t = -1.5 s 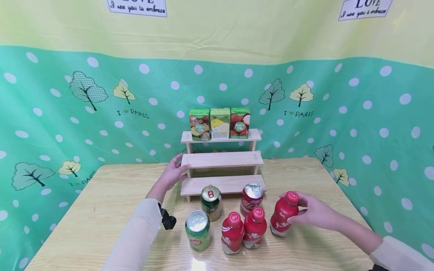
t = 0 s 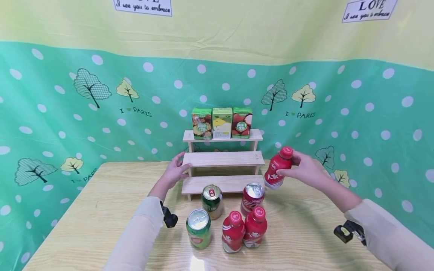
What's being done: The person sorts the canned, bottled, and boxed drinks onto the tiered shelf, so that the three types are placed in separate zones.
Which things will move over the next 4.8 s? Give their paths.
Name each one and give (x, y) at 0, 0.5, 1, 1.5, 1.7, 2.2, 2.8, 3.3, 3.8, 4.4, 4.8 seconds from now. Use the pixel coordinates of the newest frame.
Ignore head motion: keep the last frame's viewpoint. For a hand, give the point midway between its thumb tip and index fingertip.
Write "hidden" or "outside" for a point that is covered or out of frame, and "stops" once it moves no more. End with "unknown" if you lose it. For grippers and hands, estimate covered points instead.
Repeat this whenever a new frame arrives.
red plastic drink bottle: (278, 168) (266, 161) (254, 155) (242, 152) (237, 150) (227, 145) (214, 142) (208, 142) (203, 140) (198, 141) (199, 141)
right hand: (278, 164) (265, 155) (252, 149) (239, 145) (234, 143) (223, 137) (208, 135) (202, 134) (198, 132) (193, 133) (194, 134)

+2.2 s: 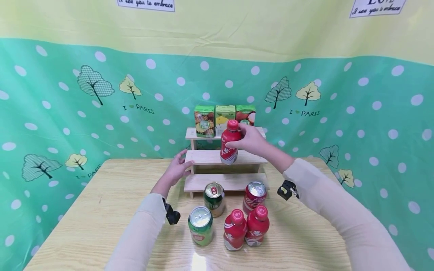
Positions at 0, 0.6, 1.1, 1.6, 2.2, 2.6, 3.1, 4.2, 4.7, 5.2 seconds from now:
red plastic drink bottle: (230, 143) (216, 140) (210, 140) (205, 138) (200, 139) stops
right hand: (226, 135) (210, 133) (205, 132) (201, 130) (195, 131) (196, 132) (197, 131) (211, 139) (222, 150) (231, 160)

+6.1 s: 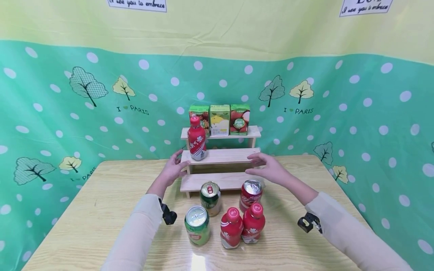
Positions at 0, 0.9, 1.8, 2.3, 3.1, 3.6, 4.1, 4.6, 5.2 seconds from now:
red plastic drink bottle: (253, 224) (253, 224) (253, 224) (253, 223) (255, 223) (266, 216) (280, 204) (287, 187) (281, 170)
right hand: (245, 165) (260, 185) (256, 209) (252, 220) (250, 221) (262, 214) (277, 201) (285, 184) (279, 166)

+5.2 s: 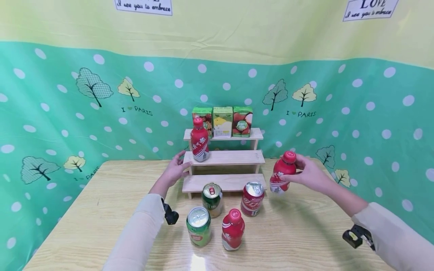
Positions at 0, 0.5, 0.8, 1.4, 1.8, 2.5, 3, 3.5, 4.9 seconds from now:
red plastic drink bottle: (283, 172) (274, 160) (265, 155) (252, 150) (244, 146) (233, 141) (226, 141) (223, 142) (220, 140)
right hand: (281, 168) (270, 154) (262, 148) (249, 141) (241, 138) (229, 132) (222, 132) (218, 132) (219, 130)

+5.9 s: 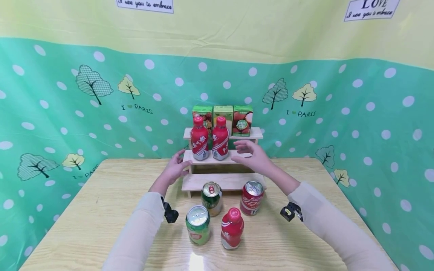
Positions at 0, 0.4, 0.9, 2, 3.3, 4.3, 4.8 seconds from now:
red plastic drink bottle: (232, 229) (232, 229) (232, 229) (232, 229) (234, 228) (258, 214) (274, 199)
right hand: (230, 150) (234, 163) (238, 182) (234, 223) (229, 227) (254, 212) (270, 199)

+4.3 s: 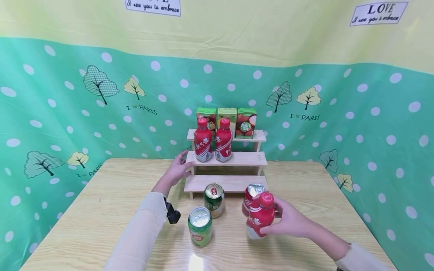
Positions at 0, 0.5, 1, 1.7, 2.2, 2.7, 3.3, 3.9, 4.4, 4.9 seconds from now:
red plastic drink bottle: (260, 216) (276, 202) (286, 187) (286, 170) (279, 161) (272, 155) (263, 148) (255, 144) (249, 143) (245, 141)
right hand: (257, 214) (272, 201) (284, 187) (283, 167) (276, 157) unknown

